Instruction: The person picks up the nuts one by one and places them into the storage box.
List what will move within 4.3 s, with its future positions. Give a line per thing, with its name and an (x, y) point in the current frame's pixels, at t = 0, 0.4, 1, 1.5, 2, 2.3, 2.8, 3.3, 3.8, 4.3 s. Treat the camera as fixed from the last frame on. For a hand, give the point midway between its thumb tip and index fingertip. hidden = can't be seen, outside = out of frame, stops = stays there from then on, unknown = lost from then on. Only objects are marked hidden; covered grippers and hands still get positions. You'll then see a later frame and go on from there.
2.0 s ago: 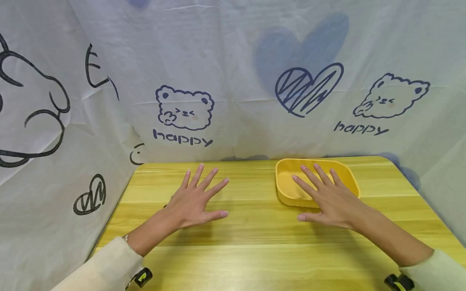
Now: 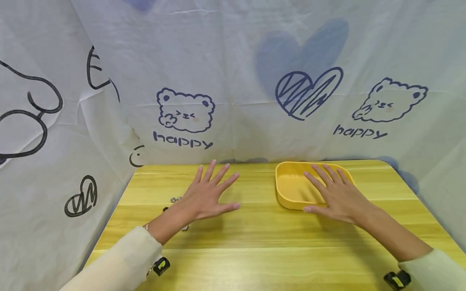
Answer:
left hand: (237, 186) (241, 184) (248, 180) (250, 180) unknown
right hand: (299, 188) (302, 185) (310, 182) (315, 180) (319, 178) (322, 178) (328, 178) (330, 178) (332, 178) (334, 177)

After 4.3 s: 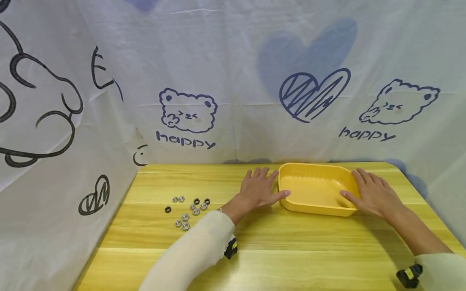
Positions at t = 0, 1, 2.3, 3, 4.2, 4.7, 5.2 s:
yellow plastic storage box: (319, 188) (319, 188) (319, 189) (316, 190) (307, 194) (304, 196) (300, 198)
left hand: (279, 179) (279, 180) (275, 182) (274, 184) (264, 191) (260, 193) (256, 195)
right hand: (339, 180) (341, 182) (348, 185) (345, 186) (336, 188) (334, 192) (331, 194)

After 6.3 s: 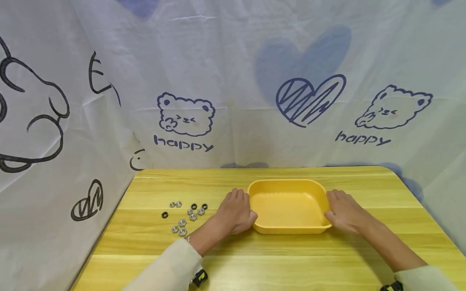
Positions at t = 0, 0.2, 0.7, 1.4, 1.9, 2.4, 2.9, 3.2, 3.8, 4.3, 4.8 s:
yellow plastic storage box: (289, 205) (287, 206) (283, 210) (279, 211) (275, 214) (273, 215) stops
left hand: (245, 203) (244, 205) (239, 209) (234, 210) (230, 212) (229, 213) (228, 214) (230, 213) (231, 211) (229, 206) (227, 207)
right hand: (321, 200) (319, 201) (316, 205) (311, 206) (310, 209) stops

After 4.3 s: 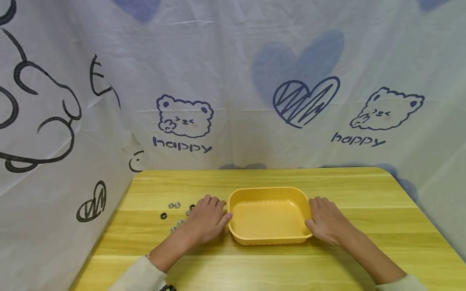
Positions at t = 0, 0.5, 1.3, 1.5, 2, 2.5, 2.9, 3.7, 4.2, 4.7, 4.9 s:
silver hex nut: (199, 212) (199, 212) (199, 212) (199, 212) (199, 212) (199, 212) (199, 212) (201, 210) (203, 207) (205, 207) (207, 205)
left hand: (227, 206) (225, 207) (214, 207) (210, 206) (204, 208) (201, 209) (200, 210) (201, 209) (204, 206) stops

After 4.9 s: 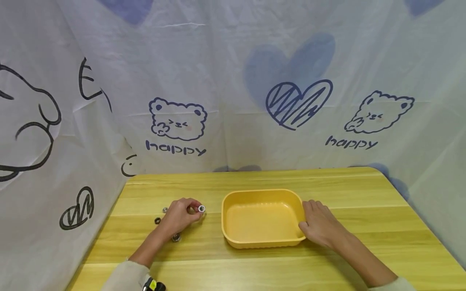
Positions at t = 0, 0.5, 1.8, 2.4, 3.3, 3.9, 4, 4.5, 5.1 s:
silver hex nut: (202, 209) (205, 206) (220, 198) (229, 198) (241, 198) (250, 199) (251, 199) (258, 200) (264, 204)
left hand: (202, 207) (205, 204) (220, 197) (227, 198) (239, 197) (247, 198) (249, 198) (256, 200) (261, 203)

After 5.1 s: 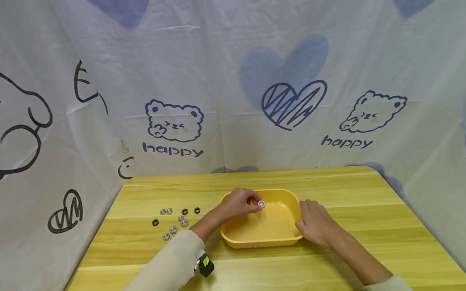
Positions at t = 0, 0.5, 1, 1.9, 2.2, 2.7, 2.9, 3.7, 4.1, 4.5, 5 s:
silver hex nut: (261, 204) (267, 210) (269, 217) (272, 218) stops
left hand: (259, 203) (263, 207) (265, 215) (268, 216) (269, 216) (269, 216) (268, 216) (257, 218) (255, 212) (249, 207) (238, 204)

